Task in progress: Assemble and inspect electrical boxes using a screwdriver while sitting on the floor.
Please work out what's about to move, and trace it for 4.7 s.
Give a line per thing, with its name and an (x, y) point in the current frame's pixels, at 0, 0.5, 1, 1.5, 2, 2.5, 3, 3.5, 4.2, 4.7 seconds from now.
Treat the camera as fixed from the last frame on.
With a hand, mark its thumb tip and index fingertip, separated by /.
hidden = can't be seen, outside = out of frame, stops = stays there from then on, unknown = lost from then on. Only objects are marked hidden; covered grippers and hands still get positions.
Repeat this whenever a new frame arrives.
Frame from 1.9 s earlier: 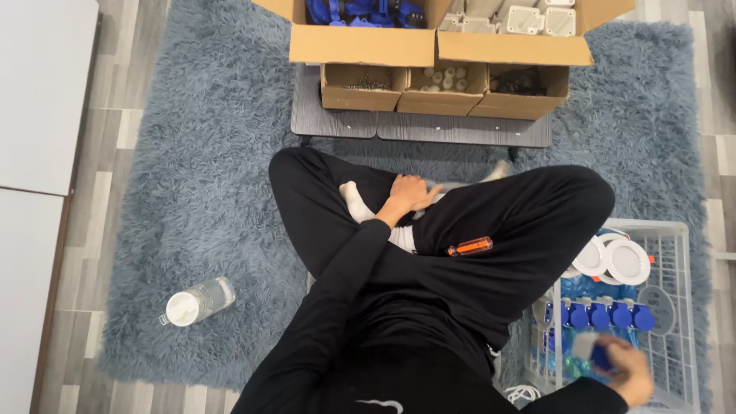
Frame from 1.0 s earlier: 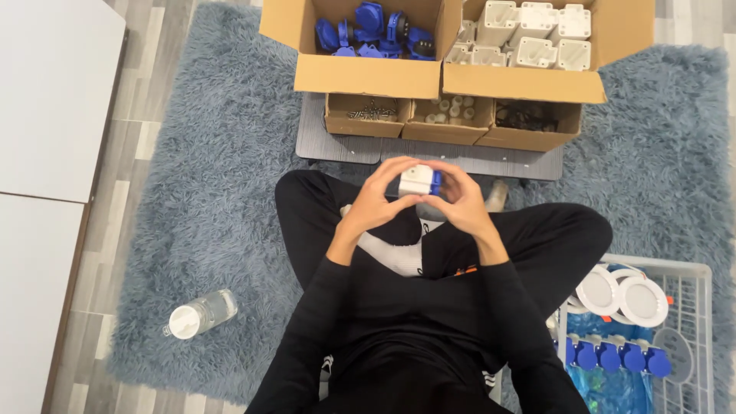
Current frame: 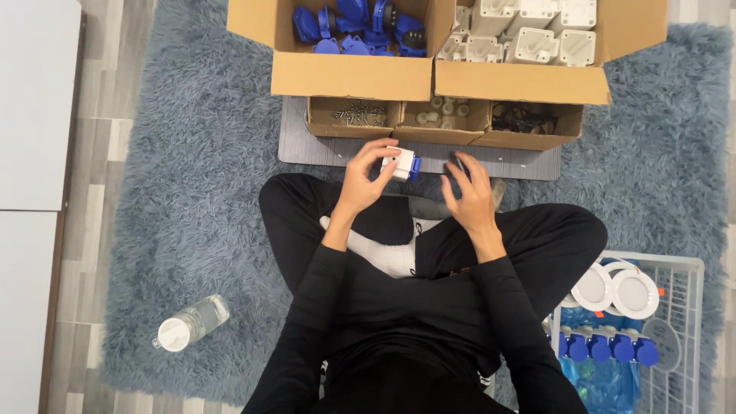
orange-handled screwdriver: (459, 273) (459, 273) (459, 273) (459, 273) (459, 273) (459, 273) (459, 273) (454, 276) (462, 240) (483, 197)
left hand: (396, 163)/(401, 152) (415, 165)/(409, 146) (411, 161)/(392, 156) (410, 157)/(398, 151) (401, 156)/(403, 146) (440, 136)/(425, 134) (418, 169)/(411, 152) (419, 172)/(412, 153) (417, 173)/(412, 148) (416, 178)/(418, 147)
right hand: (444, 175)/(448, 163) (395, 175)/(412, 144) (394, 173)/(409, 146) (393, 172)/(409, 145) (391, 172)/(408, 145) (392, 172)/(409, 145) (436, 239)/(444, 220) (460, 282)/(467, 266) (487, 248)/(482, 231) (517, 203)/(511, 195)

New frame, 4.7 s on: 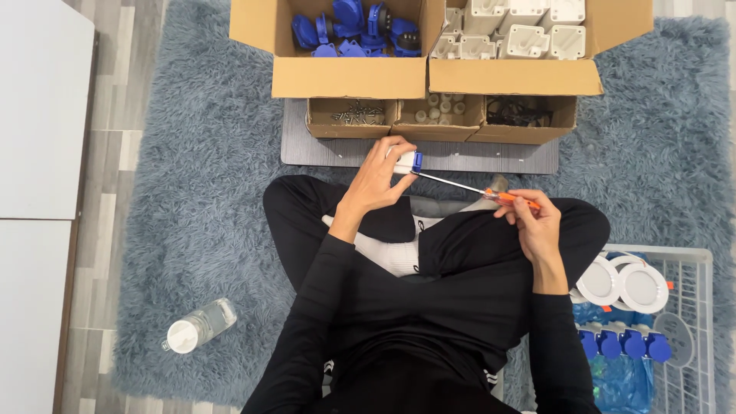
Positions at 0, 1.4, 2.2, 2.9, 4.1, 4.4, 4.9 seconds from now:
left hand: (415, 176)/(416, 146) (410, 178)/(412, 143) (409, 178)/(411, 146) (415, 177)/(412, 146) (416, 175)/(412, 146) (417, 174)/(411, 145) (424, 168)/(428, 161)

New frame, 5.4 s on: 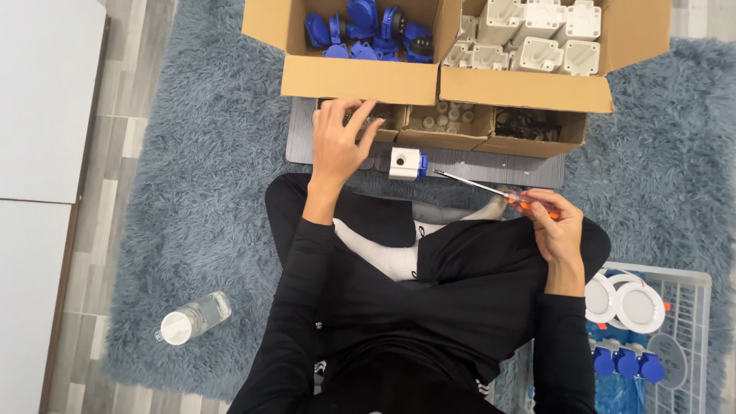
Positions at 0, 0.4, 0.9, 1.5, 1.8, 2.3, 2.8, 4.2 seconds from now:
left hand: (381, 118)/(377, 100) (420, 178)/(425, 144) (412, 180)/(428, 158) (428, 176)/(425, 168) (427, 174)/(423, 169) (427, 174)/(427, 167) (423, 177)/(428, 166) (423, 180)/(428, 167)
right hand: (535, 202)/(532, 193) (533, 200)/(531, 186) (542, 195)/(541, 187) (535, 195)/(533, 188) (536, 195)/(533, 188) (523, 198)/(523, 189) (528, 190)/(517, 190) (528, 189)/(519, 189)

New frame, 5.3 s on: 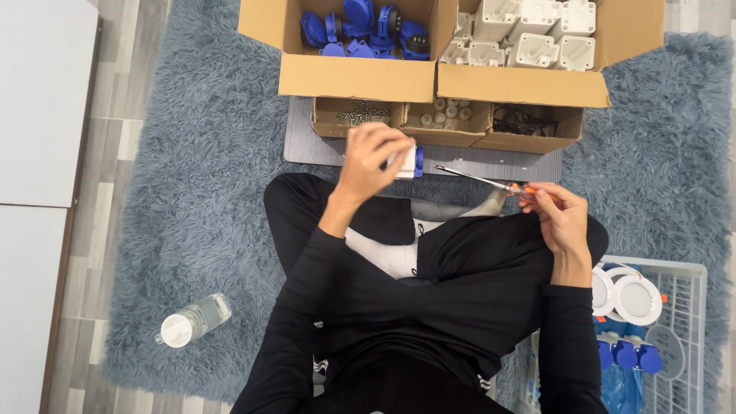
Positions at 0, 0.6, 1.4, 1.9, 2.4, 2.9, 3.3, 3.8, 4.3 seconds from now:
left hand: (408, 147)/(411, 146) (360, 110)/(360, 111) (418, 172)/(422, 140) (423, 170)/(422, 161) (423, 172)/(424, 166) (423, 172)/(424, 167) (418, 173)/(424, 167) stops
right hand: (540, 191)/(532, 184) (541, 190)/(532, 182) (538, 189)/(532, 177) (542, 188)/(531, 182) (536, 190)/(526, 184) (519, 196)/(519, 184) (523, 185)/(512, 183) (520, 185)/(514, 179) (518, 188)/(515, 181)

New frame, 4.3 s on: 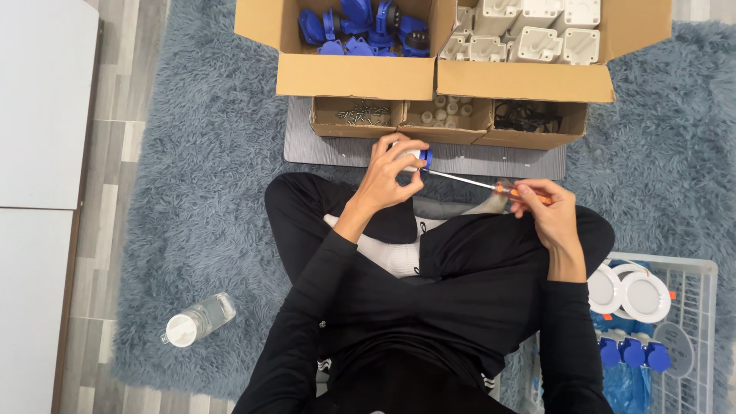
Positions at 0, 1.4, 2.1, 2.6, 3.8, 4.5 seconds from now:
orange-handled screwdriver: (493, 187) (497, 187) (500, 184) (499, 186) (502, 182) (509, 181)
left hand: (419, 173)/(423, 167) (421, 174)/(424, 167) (422, 174)/(426, 166) (423, 173)/(431, 164) (424, 172)/(429, 165) (429, 163)/(432, 161)
right hand: (522, 186)/(518, 180) (527, 185)/(523, 180) (522, 192)/(530, 171) (530, 180)/(521, 175) (531, 179)/(526, 178) (529, 193)/(536, 180)

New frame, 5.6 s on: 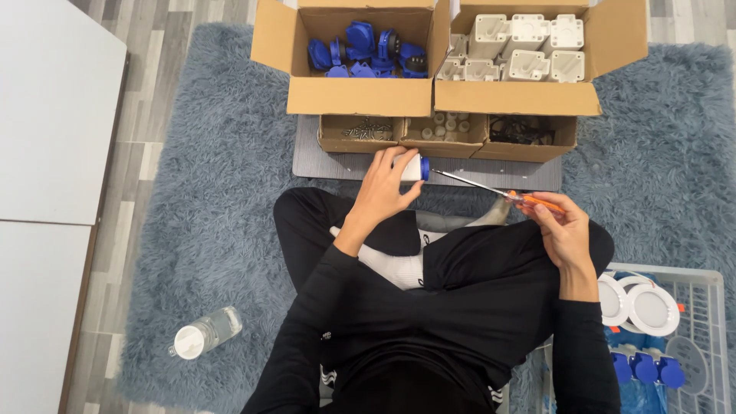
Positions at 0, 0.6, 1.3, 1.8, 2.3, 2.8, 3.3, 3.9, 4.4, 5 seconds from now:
left hand: (420, 183)/(415, 150) (416, 190)/(426, 176) stops
right hand: (537, 206)/(537, 192) (541, 203)/(537, 196) (534, 204)/(531, 197) (537, 203)/(533, 197) (537, 202)/(533, 196) (534, 203)/(529, 197) (534, 203)/(528, 197) (534, 198)/(526, 194) (518, 205)/(522, 190) (525, 193)/(514, 194)

